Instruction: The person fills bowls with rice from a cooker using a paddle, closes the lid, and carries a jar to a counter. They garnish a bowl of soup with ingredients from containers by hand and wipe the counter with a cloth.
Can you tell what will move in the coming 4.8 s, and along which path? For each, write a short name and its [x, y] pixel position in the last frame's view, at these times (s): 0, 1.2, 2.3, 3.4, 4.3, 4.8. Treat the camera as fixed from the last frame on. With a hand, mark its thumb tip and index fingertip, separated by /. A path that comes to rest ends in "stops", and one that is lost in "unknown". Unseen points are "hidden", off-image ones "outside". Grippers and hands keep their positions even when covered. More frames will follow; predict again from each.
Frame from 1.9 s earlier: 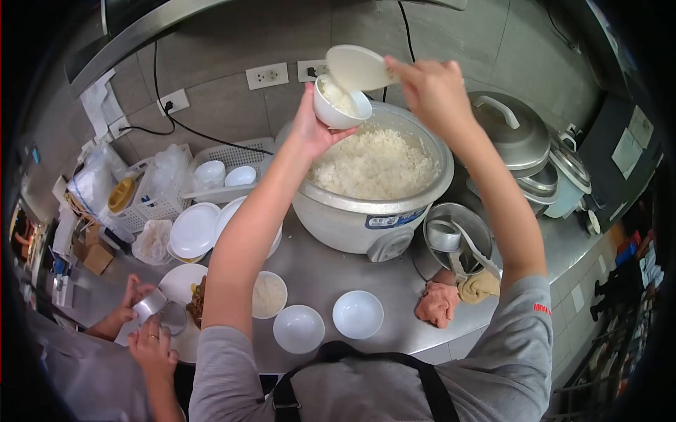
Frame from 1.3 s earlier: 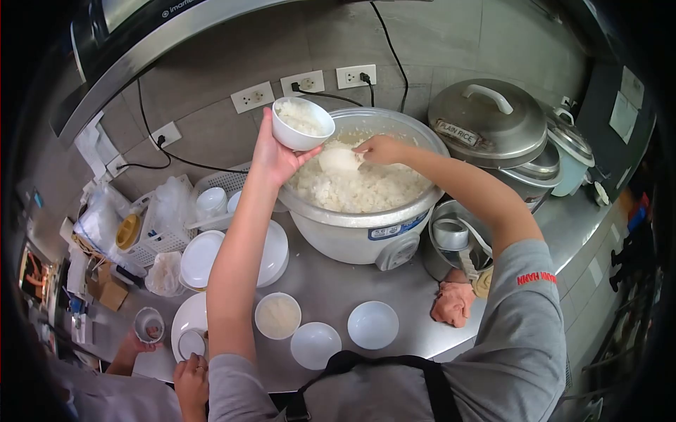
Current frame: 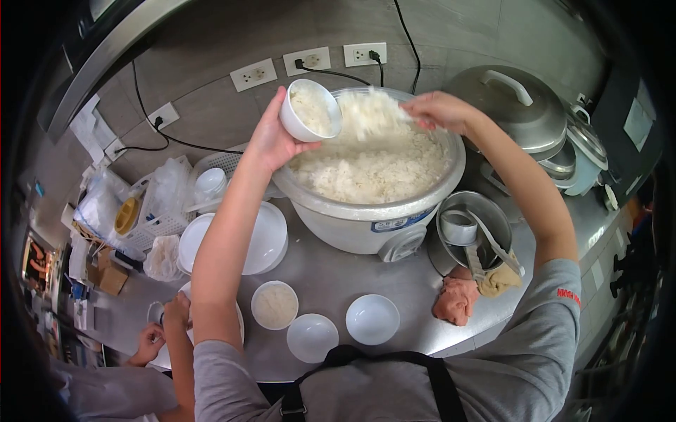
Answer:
white rice paddle: [378, 110] [350, 75] [430, 96] [399, 168] [398, 105] [357, 97]
small white bowl: [311, 111] [334, 107] [347, 116] [319, 110] [314, 114] [339, 110]
left hand: [281, 84]/[313, 93] [298, 86]/[339, 91] [309, 87]/[350, 98] [280, 87]/[332, 100] [282, 87]/[321, 99] [311, 85]/[345, 92]
right hand: [411, 111]/[400, 109] [403, 92]/[386, 81] [456, 119]/[458, 107] [417, 151]/[412, 150] [427, 105]/[416, 103] [384, 122]/[373, 100]

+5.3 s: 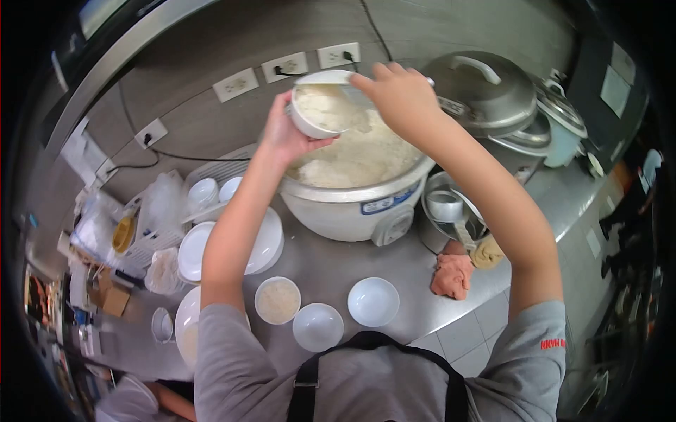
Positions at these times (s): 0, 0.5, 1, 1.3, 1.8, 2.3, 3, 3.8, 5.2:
white rice paddle: [338, 80] [322, 89] [342, 71] [359, 65] [344, 92] [342, 82] [349, 86] [359, 91] [387, 102]
small white bowl: [320, 111] [303, 112] [299, 114] [310, 104] [316, 96] [326, 94] [363, 100] [327, 102] [195, 325]
left hand: [291, 87]/[326, 93] [284, 91]/[317, 95] [284, 91]/[323, 96] [290, 89]/[329, 94] [286, 82]/[315, 84] [293, 75]/[325, 77] [329, 85]/[354, 90] [290, 97]/[325, 89] [204, 336]/[212, 335]
right hand: [380, 87]/[359, 75] [373, 105]/[348, 91] [360, 94]/[354, 89] [376, 90]/[369, 82] [353, 121]/[347, 103] [392, 106]/[369, 79] [367, 36]/[362, 29] [416, 94]/[395, 85] [416, 129]/[409, 113]

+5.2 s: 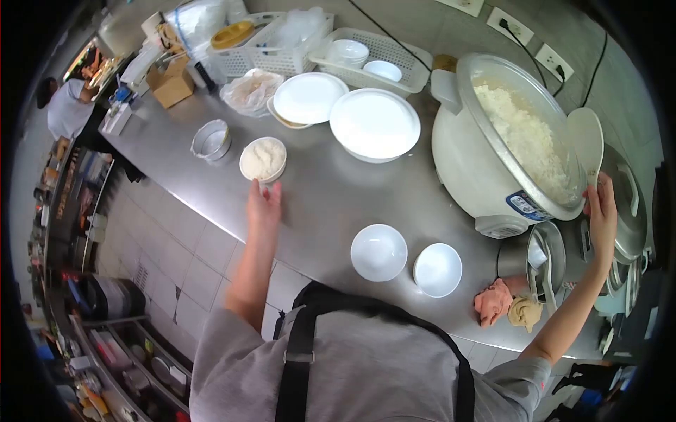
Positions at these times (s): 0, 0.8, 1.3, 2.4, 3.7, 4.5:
white rice paddle: [587, 148] [520, 142] [534, 165] [506, 115] [583, 107] [571, 93]
small white bowl: [263, 160] [316, 155] stops
small white bowl: [378, 252] [358, 174] [515, 62] [545, 64] [572, 101] [558, 95]
left hand: [251, 176]/[258, 180] [328, 152]/[353, 155] [461, 19]/[480, 35] [501, 18]/[530, 54] [546, 61]/[553, 80] [531, 50]/[549, 76]
right hand: [589, 187]/[591, 171] [541, 153]/[526, 139] [549, 171]/[535, 159] [526, 132]/[512, 115] [586, 121]/[590, 111] [594, 127]/[586, 99]

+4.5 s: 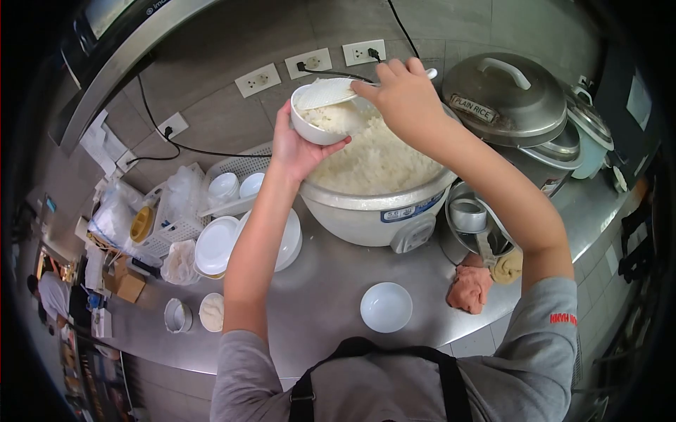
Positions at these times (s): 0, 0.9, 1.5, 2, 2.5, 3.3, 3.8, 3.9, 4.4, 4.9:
white rice paddle: [340, 93] [331, 77] [333, 98] [365, 101] [362, 86] [337, 103] [342, 128] [344, 132] [398, 120] [343, 91]
small white bowl: [323, 115] [327, 114] [320, 126] [311, 110] [308, 116] [315, 134] [293, 125] [290, 134] [261, 306] [245, 287]
left hand: [290, 97]/[328, 93] [295, 99]/[335, 99] [288, 107]/[331, 104] [272, 108]/[307, 95] [266, 101]/[310, 93] [276, 108]/[319, 111] [255, 110]/[304, 105] [252, 118]/[301, 113] [248, 301]/[269, 288] [352, 304]/[343, 295]
right hand: [386, 91]/[358, 79] [383, 98]/[358, 76] [390, 115]/[358, 92] [367, 109]/[362, 112] [392, 122]/[379, 124] [392, 114]/[365, 100] [405, 136]/[371, 118] [405, 135]/[371, 117] [425, 135]/[412, 120] [380, 101]/[372, 90]

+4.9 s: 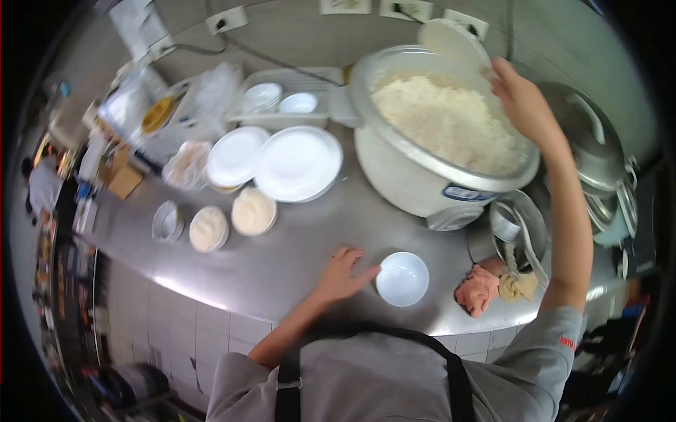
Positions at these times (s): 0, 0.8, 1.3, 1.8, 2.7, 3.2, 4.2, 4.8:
white rice paddle: [462, 50] [444, 138] [467, 128] [490, 21] [416, 92] [417, 117] [500, 44] [487, 61]
small white bowl: [402, 279] [345, 223] [367, 73] [457, 41] [284, 154] [304, 130] [462, 56] [446, 62]
left hand: [372, 265]/[363, 252] [311, 196]/[352, 195] [322, 58]/[345, 52] [414, 7]/[450, 27] [247, 149]/[293, 132] [264, 123]/[312, 114] [424, 29]/[456, 43] [407, 25]/[444, 41]
right hand: [495, 80]/[490, 65] [468, 135]/[448, 126] [495, 129]/[478, 121] [516, 39]/[505, 18] [434, 91]/[423, 82] [437, 118]/[422, 108] [527, 79]/[522, 58] [529, 95]/[510, 68]

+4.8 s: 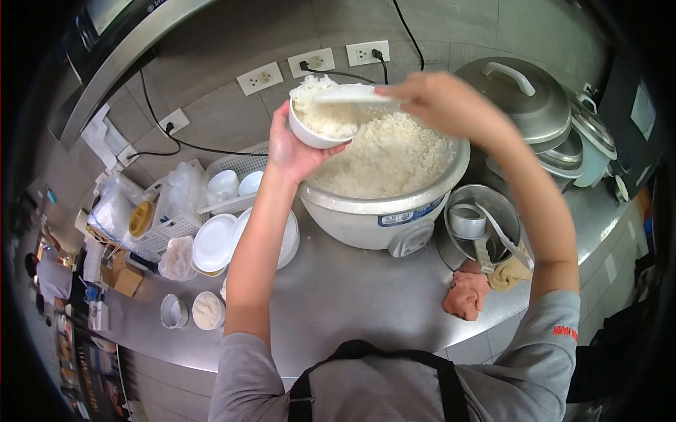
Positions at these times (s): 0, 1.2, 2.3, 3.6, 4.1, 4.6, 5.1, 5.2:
white rice paddle: [357, 95] [358, 56] [387, 148] [325, 94] [334, 71] [364, 90] [364, 76] [371, 96]
small white bowl: [322, 117] [315, 124] hidden [320, 116] [315, 124] [309, 124] [302, 119] [296, 117]
left hand: [286, 98]/[327, 92] [291, 106]/[335, 105] unknown
right hand: [410, 102]/[381, 88] [394, 79]/[382, 74] [404, 133]/[389, 134] [360, 119]/[349, 89] [376, 81]/[364, 65] [393, 107]/[392, 87] [387, 113]/[384, 88] [384, 127]/[381, 110]

